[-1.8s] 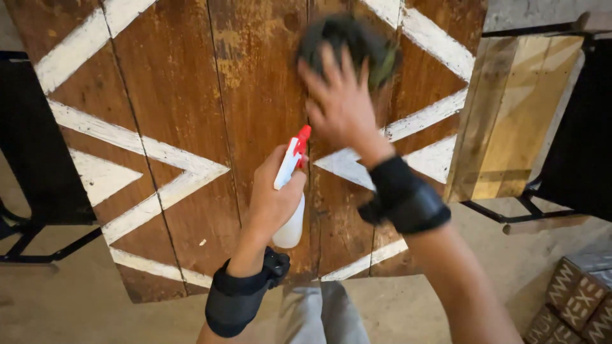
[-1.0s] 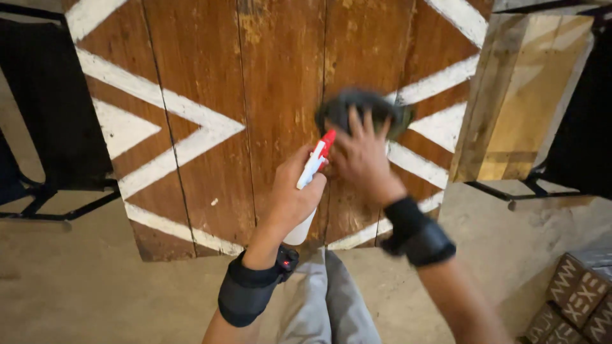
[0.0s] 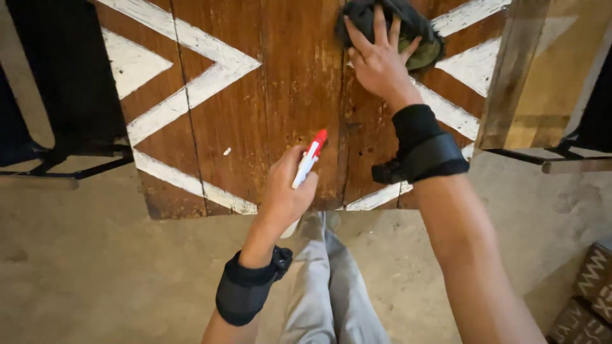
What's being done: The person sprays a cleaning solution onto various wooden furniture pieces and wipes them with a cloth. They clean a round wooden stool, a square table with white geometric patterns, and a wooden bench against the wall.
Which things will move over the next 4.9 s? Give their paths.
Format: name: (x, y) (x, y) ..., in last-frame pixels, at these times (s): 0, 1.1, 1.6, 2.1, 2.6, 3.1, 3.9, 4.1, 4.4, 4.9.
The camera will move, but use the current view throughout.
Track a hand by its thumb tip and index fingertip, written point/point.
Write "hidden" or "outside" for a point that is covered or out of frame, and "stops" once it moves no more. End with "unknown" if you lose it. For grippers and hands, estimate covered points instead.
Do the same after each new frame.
white spray bottle with red nozzle: (300, 182) (257, 230) (226, 95) (179, 96) (132, 80) (156, 188) (96, 204) (56, 157) (35, 114) (39, 122)
dark grey and olive cloth: (390, 34) (316, 144) outside outside outside (237, 92) (201, 168) (166, 89) outside outside
left hand: (309, 171)/(309, 154) (262, 223)/(261, 204) (232, 83)/(235, 68) (185, 87)/(188, 68) (137, 74)/(134, 48) (162, 179)/(161, 160) (108, 200)/(112, 180) (68, 149)/(71, 133) (41, 118)/(43, 97) (47, 118)/(52, 98)
right hand: (353, 56)/(346, 23) (289, 171)/(274, 149) outside outside outside (213, 130)/(196, 103) (173, 196)/(161, 174) (138, 111)/(124, 77) (123, 3)/outside outside

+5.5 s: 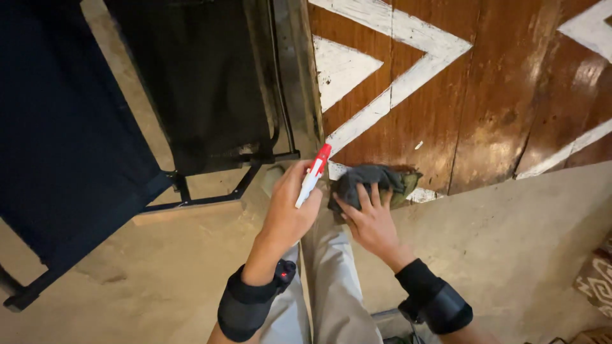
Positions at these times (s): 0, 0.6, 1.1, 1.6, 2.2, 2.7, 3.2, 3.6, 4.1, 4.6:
white spray bottle with red nozzle: (309, 189) (311, 88) (321, 77) (330, 210) (326, 254) (313, 135) (316, 124) (333, 201) (383, 252) (419, 148)
dark grey and olive cloth: (375, 188) outside outside (376, 136) (371, 196) outside (374, 46) (380, 80) (434, 175) outside
left hand: (314, 184)/(314, 163) (316, 82)/(313, 53) (332, 49)/(330, 22) (336, 203)/(336, 182) (330, 249)/(330, 231) (318, 128)/(313, 103) (320, 117)/(313, 90) (337, 195)/(334, 176) (388, 242)/(386, 225) (425, 137)/(423, 107)
right hand: (344, 213)/(335, 190) outside outside (337, 164)/(332, 136) (339, 220)/(336, 203) (321, 33)/outside outside (335, 104)/(328, 80) (403, 196)/(399, 175) outside

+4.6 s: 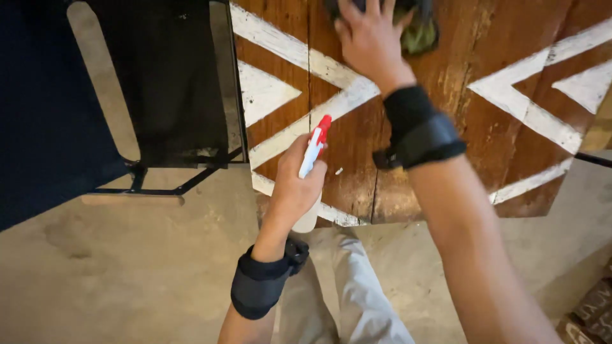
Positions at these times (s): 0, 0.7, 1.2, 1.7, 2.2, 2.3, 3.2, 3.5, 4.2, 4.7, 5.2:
white spray bottle with red nozzle: (310, 172) (318, 195) (274, 286) (362, 298) (482, 265) (509, 263) (520, 181) (495, 133) (471, 101) (430, 127) (421, 165)
dark grey and olive cloth: (387, 21) (379, 147) (340, 190) (437, 187) (538, 189) (564, 167) (524, 115) (605, 63) (568, 17) (417, 11) (583, 24)
left hand: (316, 162)/(318, 136) (325, 178)/(330, 152) (280, 276)/(285, 254) (366, 291)/(374, 272) (485, 260)/(492, 242) (509, 259)/(517, 241) (525, 174)/(531, 150) (504, 120)/(503, 102) (475, 91)/(474, 68) (437, 121)/(435, 95) (425, 160)/(424, 137)
right hand: (342, 29)/outside (360, 167)/(350, 149) (314, 207)/(310, 185) (399, 203)/(406, 180) (504, 208)/(506, 189) (519, 183)/(530, 161) (487, 145)/(497, 123) (551, 92)/(566, 57) (522, 53)/(511, 24) (402, 60)/(382, 36) (522, 49)/(521, 10)

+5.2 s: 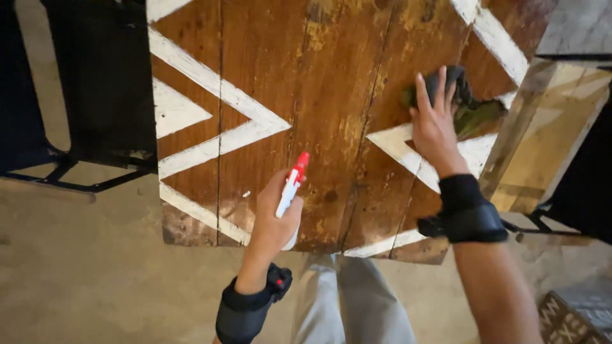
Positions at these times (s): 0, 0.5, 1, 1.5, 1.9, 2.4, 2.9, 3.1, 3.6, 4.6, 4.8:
white spray bottle with red nozzle: (290, 201) (305, 255) outside outside outside outside outside outside hidden hidden hidden
dark grey and olive cloth: (452, 102) (383, 199) outside outside outside outside outside outside hidden hidden hidden
left hand: (295, 196)/(297, 175) (309, 251)/(312, 229) outside outside outside outside outside outside unknown
right hand: (411, 113)/(406, 81) (373, 228)/(343, 212) outside outside outside outside outside outside unknown

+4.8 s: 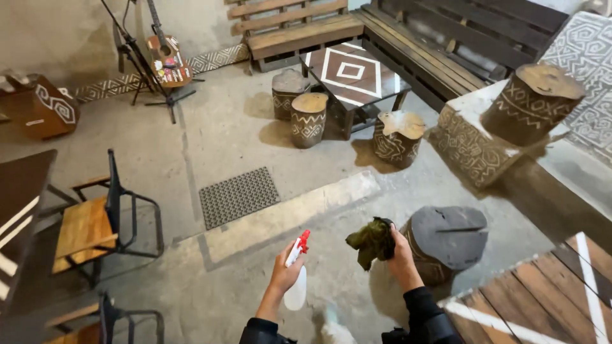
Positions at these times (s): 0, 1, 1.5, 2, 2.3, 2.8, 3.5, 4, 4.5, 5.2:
white spray bottle with red nozzle: (296, 269) (252, 95) (251, 51) (226, 30) (226, 14) outside outside (304, 11) (330, 30) (340, 28)
dark grey and olive cloth: (371, 242) (294, 83) (288, 37) (261, 26) (263, 23) (273, 5) (299, 5) (313, 21) (327, 40) (353, 42)
left hand: (303, 258)/(303, 242) (256, 93)/(257, 86) (253, 48)/(254, 42) (228, 27)/(230, 23) (229, 12)/(231, 9) outside outside (306, 12)/(311, 11) (331, 31)/(334, 31) (340, 29)/(344, 30)
right hand: (392, 226)/(379, 224) (294, 82)/(296, 83) (290, 33)/(289, 38) (265, 20)/(268, 19) (265, 21)/(272, 16) outside/(278, 1) (301, 2)/(308, 5) (312, 21)/(320, 23) (325, 38)/(331, 42) (346, 42)/(353, 40)

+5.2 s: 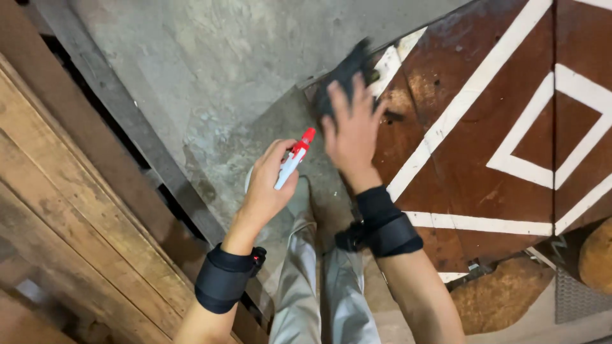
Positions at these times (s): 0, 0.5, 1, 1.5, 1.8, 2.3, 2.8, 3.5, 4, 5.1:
white spray bottle with red nozzle: (283, 172) (291, 179) (304, 196) (346, 222) (389, 260) (377, 304) (386, 329) (489, 276) (473, 260) (453, 170)
dark grey and olive cloth: (346, 84) (411, 78) (413, 151) (364, 233) (467, 192) (433, 258) (402, 279) (522, 221) (453, 219) (546, 115)
left hand: (292, 169)/(295, 145) (297, 179)/(301, 154) (308, 195)/(312, 173) (350, 221)/(359, 199) (391, 260)/(403, 241) (381, 305)/(388, 287) (390, 329)/(399, 314) (493, 279)/(494, 265) (478, 262)/(479, 241) (457, 169)/(464, 147)
right hand: (329, 123)/(338, 88) (386, 112)/(403, 84) (418, 174)/(417, 157) (385, 247)/(374, 234) (442, 224)/(447, 205) (434, 279)/(432, 264) (415, 300)/(413, 284) (495, 242)/(513, 225) (452, 246)/(451, 228) (498, 131)/(532, 107)

